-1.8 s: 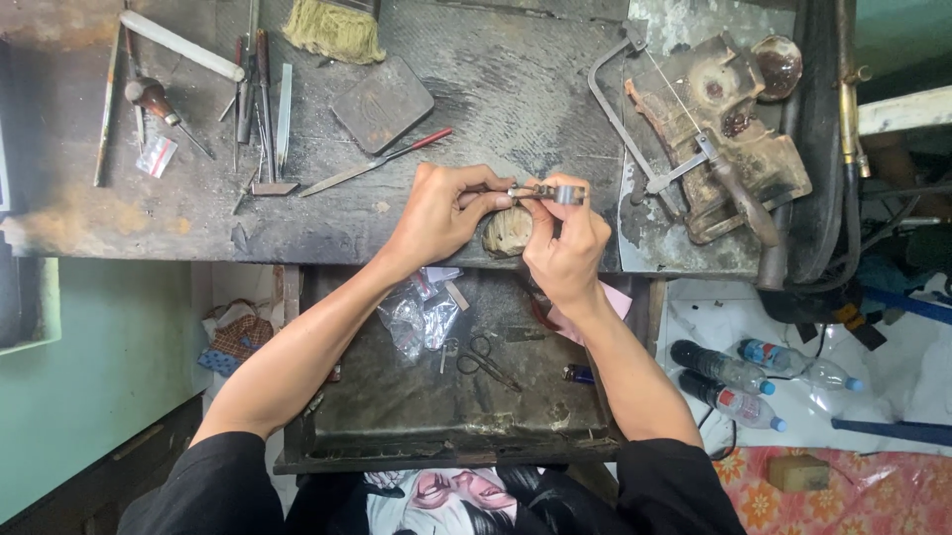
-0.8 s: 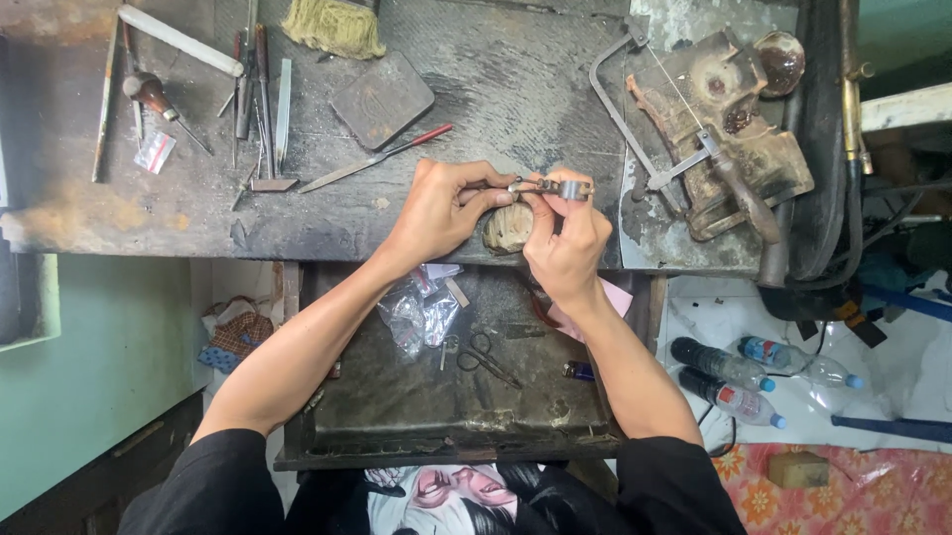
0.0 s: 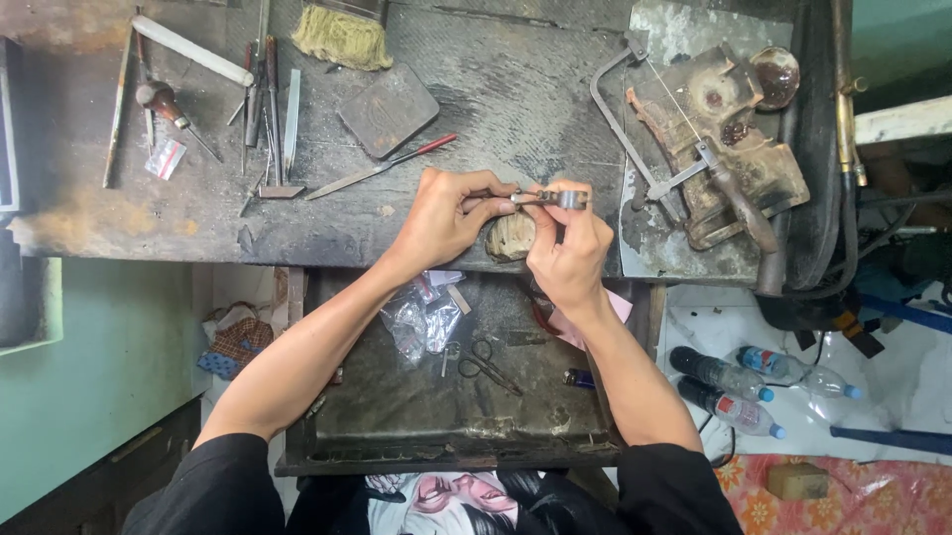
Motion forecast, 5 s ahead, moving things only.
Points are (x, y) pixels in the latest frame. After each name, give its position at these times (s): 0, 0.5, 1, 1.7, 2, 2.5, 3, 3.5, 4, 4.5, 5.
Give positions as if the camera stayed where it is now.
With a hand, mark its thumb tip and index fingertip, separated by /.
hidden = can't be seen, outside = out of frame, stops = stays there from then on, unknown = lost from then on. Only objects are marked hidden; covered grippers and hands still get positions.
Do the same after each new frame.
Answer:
metal spring dividers: (555, 198) (558, 196) (569, 195) (573, 193) (578, 194) (573, 192) (567, 195) stops
right hand: (529, 200)/(540, 197) (535, 193)/(543, 193) (542, 189)/(549, 191) (544, 191)/(556, 189) (546, 189)/(559, 188) (544, 186)/(556, 186) (539, 190)/(551, 190) (539, 192)/(547, 193) (537, 190)/(549, 189) (538, 195)/(549, 192) (540, 194)/(550, 197)

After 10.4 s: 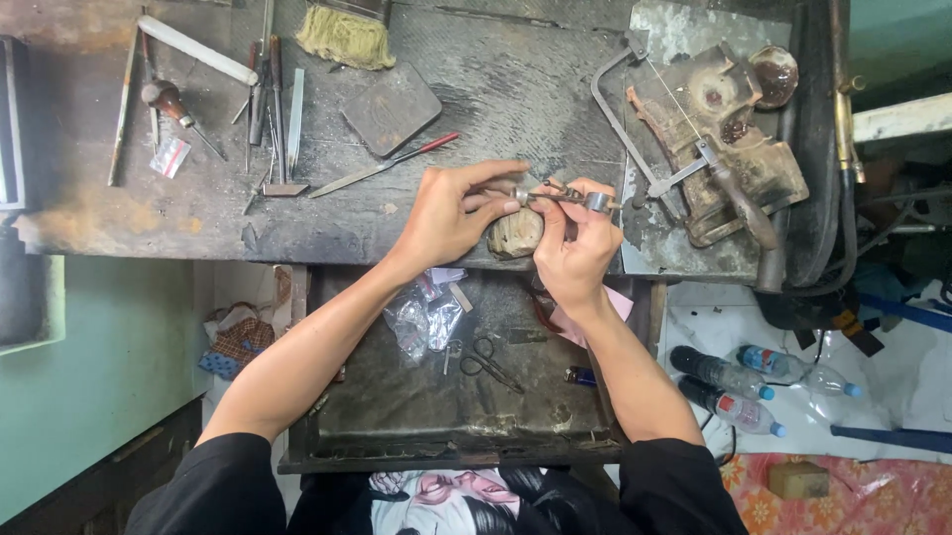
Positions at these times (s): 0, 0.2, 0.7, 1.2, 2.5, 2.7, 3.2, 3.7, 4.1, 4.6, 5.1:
left hand: (517, 204)/(527, 165) (512, 202)/(517, 174) (513, 205)/(515, 180) (517, 206)/(522, 182) stops

